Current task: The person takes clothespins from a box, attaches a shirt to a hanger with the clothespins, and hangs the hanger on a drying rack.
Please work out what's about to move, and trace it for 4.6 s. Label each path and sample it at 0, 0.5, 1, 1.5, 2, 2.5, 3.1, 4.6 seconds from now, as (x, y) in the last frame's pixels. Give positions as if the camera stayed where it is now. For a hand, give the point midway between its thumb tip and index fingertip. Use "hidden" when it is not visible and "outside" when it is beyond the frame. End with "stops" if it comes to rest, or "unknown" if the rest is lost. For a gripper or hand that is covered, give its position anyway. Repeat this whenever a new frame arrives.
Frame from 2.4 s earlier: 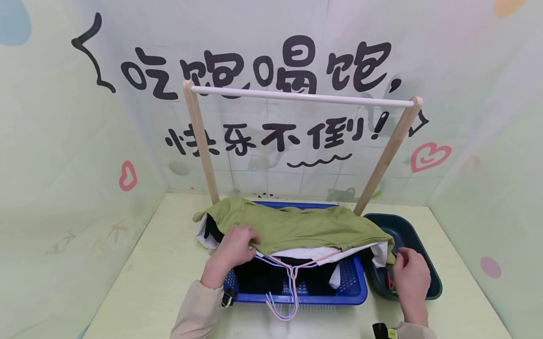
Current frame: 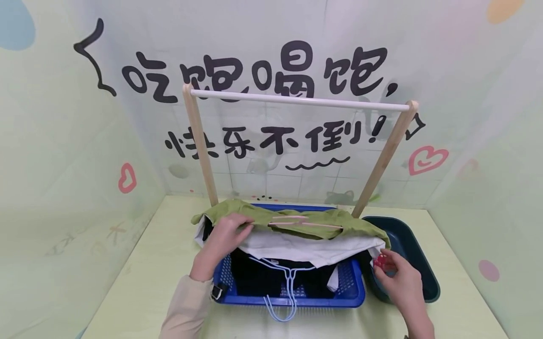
green T-shirt: (291, 222) (291, 220) (289, 219) (306, 223) (306, 223) (307, 224) (304, 223) (295, 222)
pink hanger: (301, 222) (300, 209) stops
red clothespin: (381, 261) (342, 246) (291, 232) (264, 220) (256, 214) stops
right hand: (369, 259) (333, 244) (283, 229) (254, 218) (246, 212) (244, 214) (242, 215) (380, 242)

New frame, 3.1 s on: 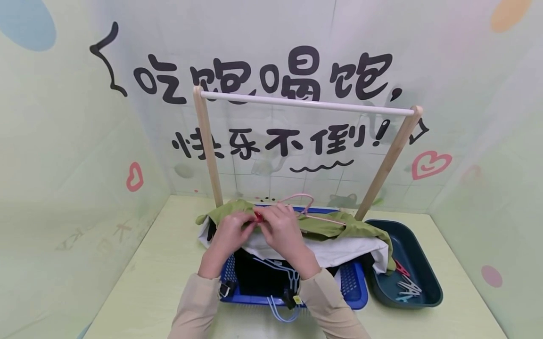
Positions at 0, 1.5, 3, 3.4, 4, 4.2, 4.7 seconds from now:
gray clothespin: (411, 285) hidden hidden hidden (411, 262) (409, 252) (390, 229)
right hand: (248, 215) (383, 244) (398, 276) (396, 277) (398, 261) (399, 250) (385, 231)

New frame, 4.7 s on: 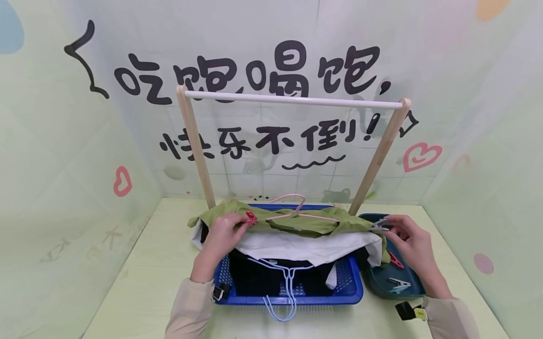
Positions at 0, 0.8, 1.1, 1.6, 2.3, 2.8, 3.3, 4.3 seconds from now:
green T-shirt: (291, 221) (291, 221) (290, 221) (292, 222) (294, 218) (302, 210) (310, 194) (318, 197)
pink hanger: (297, 211) (297, 212) (297, 212) (298, 213) (296, 206) (305, 173) (318, 133) (323, 141)
red clothespin: (251, 218) (251, 218) (252, 218) (251, 219) (250, 212) (257, 178) (269, 136) (278, 139)
gray clothespin: (381, 225) (355, 220) (353, 220) (353, 220) (357, 213) (367, 196) (384, 171) (385, 183)
left hand: (243, 223) (243, 223) (243, 223) (243, 224) (242, 217) (250, 186) (261, 147) (269, 151)
right hand: (377, 227) (351, 219) (349, 221) (348, 220) (358, 218) (368, 202) (384, 178) (385, 192)

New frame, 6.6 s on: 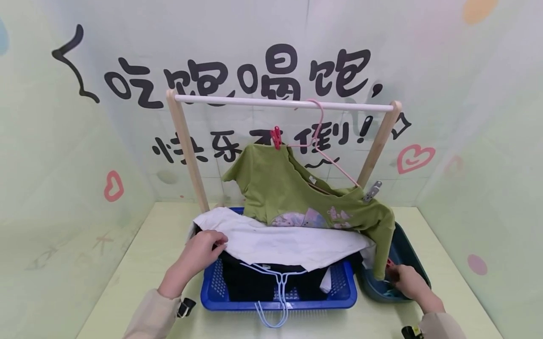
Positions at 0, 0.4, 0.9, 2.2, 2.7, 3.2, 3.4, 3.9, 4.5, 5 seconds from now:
white shirt: (284, 245) (284, 245) (285, 246) (284, 231) (286, 227) (285, 227) (284, 227) (283, 228) (294, 227) (292, 229)
light blue hanger: (279, 277) (279, 277) (280, 277) (290, 225) (294, 216) stops
gray clothespin: hidden hidden hidden hidden (389, 271) (363, 256) (342, 250) (308, 246) (259, 237) (243, 224)
left hand: (219, 244) (220, 248) (221, 250) (223, 229) (224, 224) stops
right hand: (382, 279) (382, 282) (383, 283) (379, 277) (378, 267) (356, 255) (338, 250) (304, 245) (259, 234) (239, 222)

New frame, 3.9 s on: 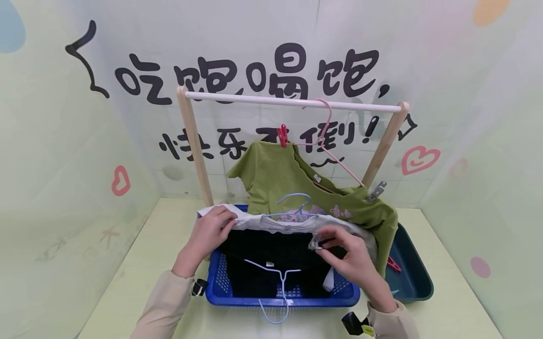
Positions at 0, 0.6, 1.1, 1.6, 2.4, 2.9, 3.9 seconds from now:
gray clothespin: (316, 243) (268, 233) (252, 220) (247, 218) stops
right hand: (310, 242) (265, 231) (245, 219) (239, 217) (242, 220) (283, 238) (382, 261)

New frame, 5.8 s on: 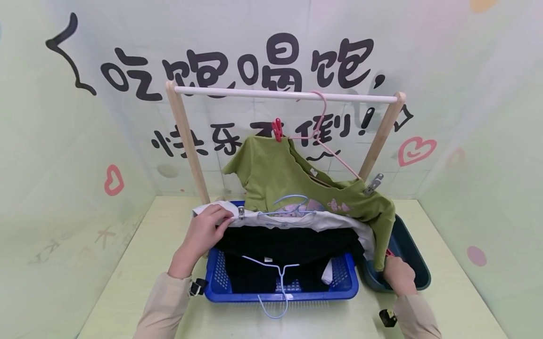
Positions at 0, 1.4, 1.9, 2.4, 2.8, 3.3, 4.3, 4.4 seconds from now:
teal clothespin: hidden (402, 251) (384, 245) (348, 223) (340, 219) stops

